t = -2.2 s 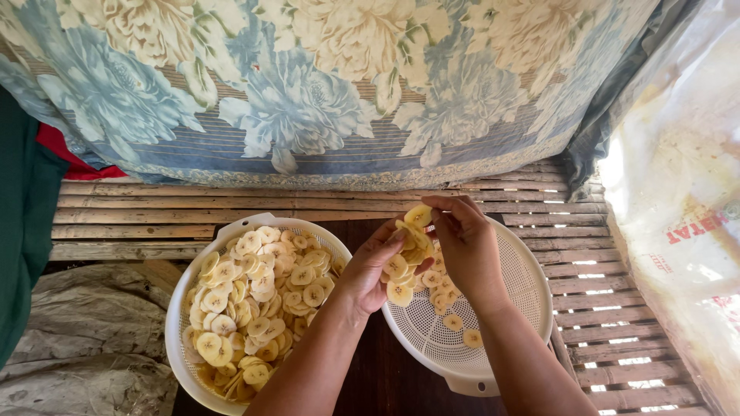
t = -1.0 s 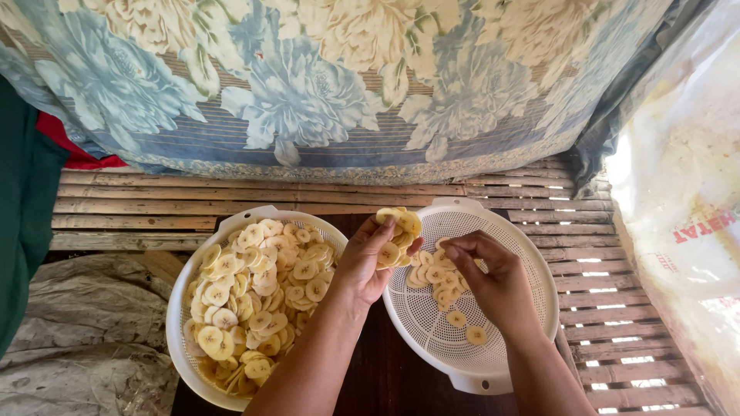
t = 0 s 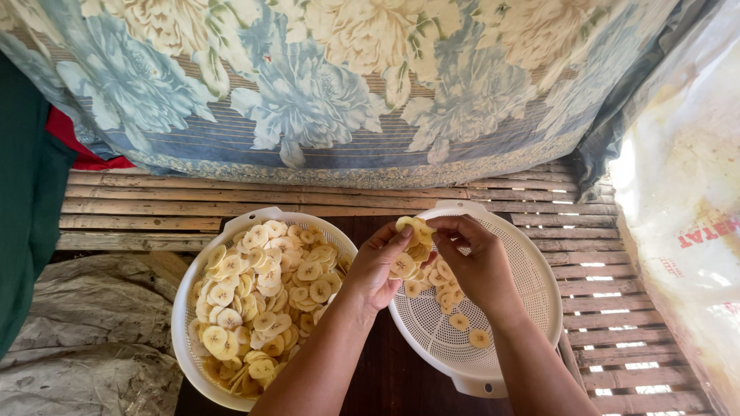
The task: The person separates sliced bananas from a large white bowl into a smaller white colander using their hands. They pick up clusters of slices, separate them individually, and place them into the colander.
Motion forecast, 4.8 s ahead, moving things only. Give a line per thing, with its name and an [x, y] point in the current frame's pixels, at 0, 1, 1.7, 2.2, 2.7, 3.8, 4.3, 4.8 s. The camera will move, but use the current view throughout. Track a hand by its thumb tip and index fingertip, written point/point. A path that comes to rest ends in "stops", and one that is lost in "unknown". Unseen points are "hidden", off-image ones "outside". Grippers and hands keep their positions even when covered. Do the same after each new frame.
handful of banana slices: [412, 246] [417, 256] [412, 254] [411, 256] [430, 296] [478, 395] [473, 406] outside
left hand: [409, 231]/[416, 229] [410, 232]/[426, 233] [398, 231]/[416, 222] [397, 235]/[406, 219] [413, 264]/[431, 246] [483, 378]/[481, 367] [470, 383]/[475, 353] [472, 412]/[477, 373]
right hand: [435, 240]/[431, 225] [466, 237]/[459, 227] [443, 265]/[444, 253] [446, 265]/[448, 255] [449, 276]/[444, 261] [562, 373]/[556, 359] [566, 385]/[551, 363] outside/[507, 393]

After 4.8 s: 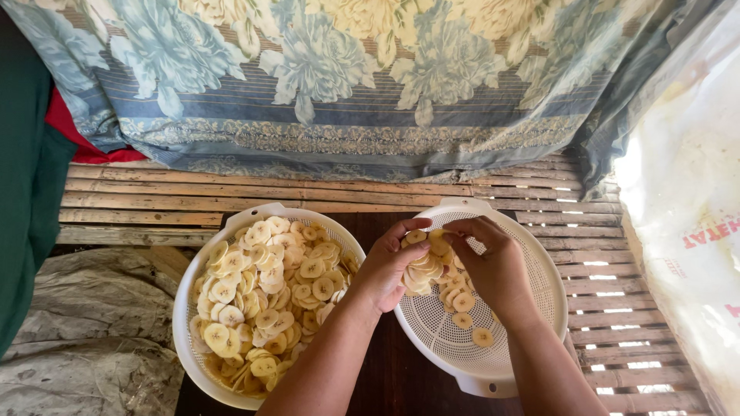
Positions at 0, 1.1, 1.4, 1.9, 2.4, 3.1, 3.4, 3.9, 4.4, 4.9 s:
handful of banana slices: [425, 258] [425, 273] [423, 279] [426, 276] [423, 287] [427, 294] [430, 292] [428, 289] [426, 293] [425, 294]
left hand: [427, 244]/[433, 225] [427, 255]/[430, 232] [426, 259]/[431, 236] [430, 257]/[433, 256] [424, 251]/[438, 251] [431, 278]/[432, 232] [435, 276]/[438, 238] [434, 273]/[437, 239] [434, 269]/[440, 238] [427, 257]/[434, 237]
right hand: [451, 240]/[449, 227] [476, 249]/[474, 242] [450, 261]/[449, 254] [477, 242]/[470, 239] [453, 256]/[446, 241] [443, 271]/[437, 252] [465, 263]/[459, 245] [480, 262]/[479, 246] [466, 255]/[459, 246] [453, 262]/[447, 248]

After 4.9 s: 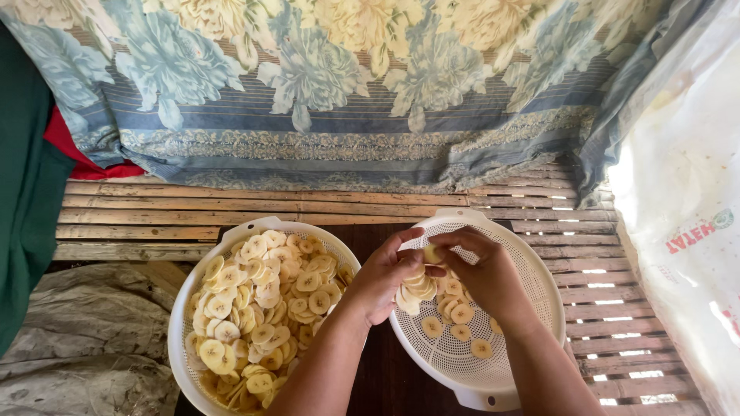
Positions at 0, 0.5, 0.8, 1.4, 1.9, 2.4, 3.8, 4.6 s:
handful of banana slices: [416, 285] [401, 259] [407, 251] [406, 266] [415, 268] [408, 261] [419, 263] [424, 275]
left hand: [417, 249]/[424, 232] [379, 235]/[397, 220] [375, 228]/[394, 217] [398, 244]/[404, 211] [415, 251]/[418, 218] [408, 244]/[410, 212] [421, 251]/[426, 244] [429, 256]/[433, 255]
right hand: [441, 253]/[435, 240] [410, 292]/[402, 256] [413, 259]/[409, 235] [422, 260]/[415, 236] [440, 248]/[431, 236] [436, 277]/[432, 257] [453, 247]/[444, 227] [452, 253]/[451, 240]

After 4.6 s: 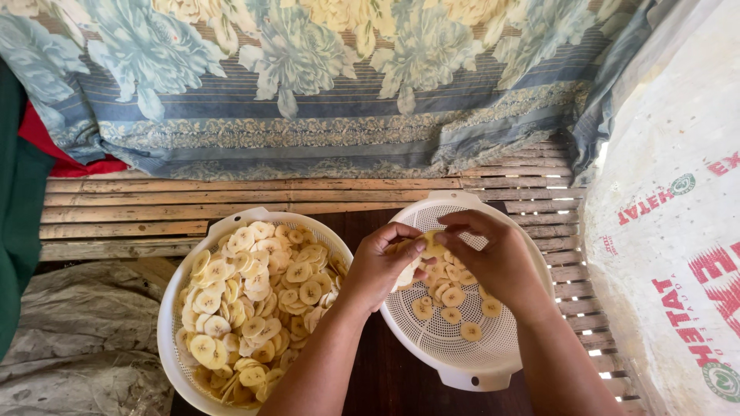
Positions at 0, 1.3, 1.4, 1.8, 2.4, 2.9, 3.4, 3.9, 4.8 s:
handful of banana slices: [416, 261] [410, 261] [408, 262] [401, 250] [403, 258] [402, 259] [403, 259] [408, 256] [402, 249]
left hand: [421, 242]/[425, 240] [412, 250]/[397, 209] [414, 250]/[399, 207] [407, 234]/[390, 200] [414, 238]/[404, 206] [409, 232]/[403, 209] [411, 253]/[395, 202] [414, 246]/[386, 197] [398, 245]/[387, 198]
right hand: [445, 239]/[444, 225] [420, 240]/[414, 223] [422, 239]/[414, 225] [467, 229]/[464, 218] [446, 227]/[438, 219] [440, 231]/[435, 220] [438, 236]/[439, 228] [455, 238]/[455, 230] [419, 271]/[412, 253]

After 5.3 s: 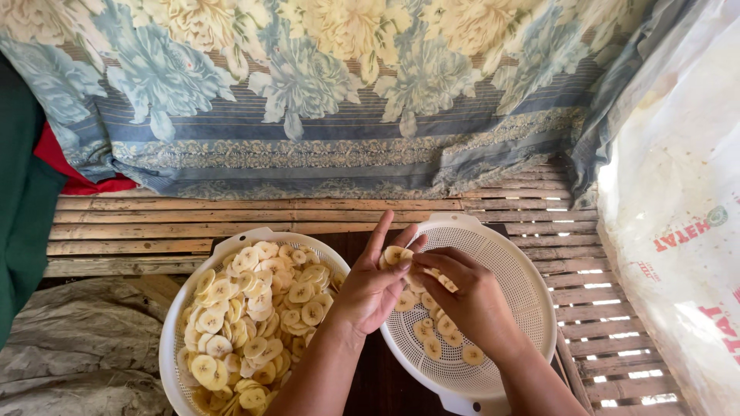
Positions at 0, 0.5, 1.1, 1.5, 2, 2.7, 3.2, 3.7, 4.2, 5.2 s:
handful of banana slices: [398, 262] [402, 261] [394, 258] [398, 263] [404, 271] [406, 270] [419, 271] [424, 263] [432, 267] [417, 266]
left hand: [407, 262]/[388, 213] [396, 256]/[387, 216] [394, 249]/[391, 217] [411, 257]/[414, 245] [419, 265]/[417, 251] [394, 250]/[412, 231] [420, 270]/[415, 227] [419, 274]/[410, 230] [421, 272]/[414, 233] [428, 272]/[414, 233]
right hand: [417, 281]/[415, 258] [424, 271]/[421, 246] [413, 275]/[408, 257] [439, 261]/[432, 242] [443, 269]/[435, 252] [470, 266]/[464, 256] [432, 270]/[421, 246] [460, 263]/[459, 247] [451, 258]/[446, 249] [498, 250]/[496, 244]

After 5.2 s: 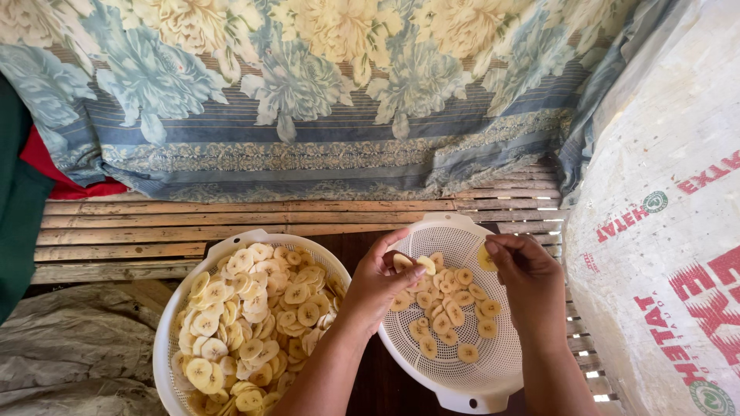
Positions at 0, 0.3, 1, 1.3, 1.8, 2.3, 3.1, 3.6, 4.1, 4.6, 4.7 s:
handful of banana slices: [412, 265] [411, 263] [407, 262] [418, 280] hidden hidden hidden hidden hidden hidden hidden
handful of banana slices: hidden hidden hidden hidden hidden [268, 274] [265, 283] [261, 287] [236, 274] [353, 247] [386, 242]
left hand: [423, 270]/[408, 232] [421, 268]/[406, 232] [392, 243]/[408, 233] [398, 245]/[423, 240] [327, 241]/[299, 205] [300, 297]/[264, 246] [276, 315]/[270, 270] [267, 318]/[274, 274] [253, 288]/[264, 245] [358, 234]/[357, 231] [383, 223]/[384, 227]
right hand: [491, 247]/[488, 241] [501, 242]/[491, 242] [478, 253]/[482, 252] [425, 283]/[423, 267] [485, 253]/[486, 249] [470, 258]/[467, 253] [467, 262]/[464, 259] [466, 263]/[463, 259] [455, 270]/[450, 264] [409, 274]/[403, 252] [416, 267]/[415, 238]

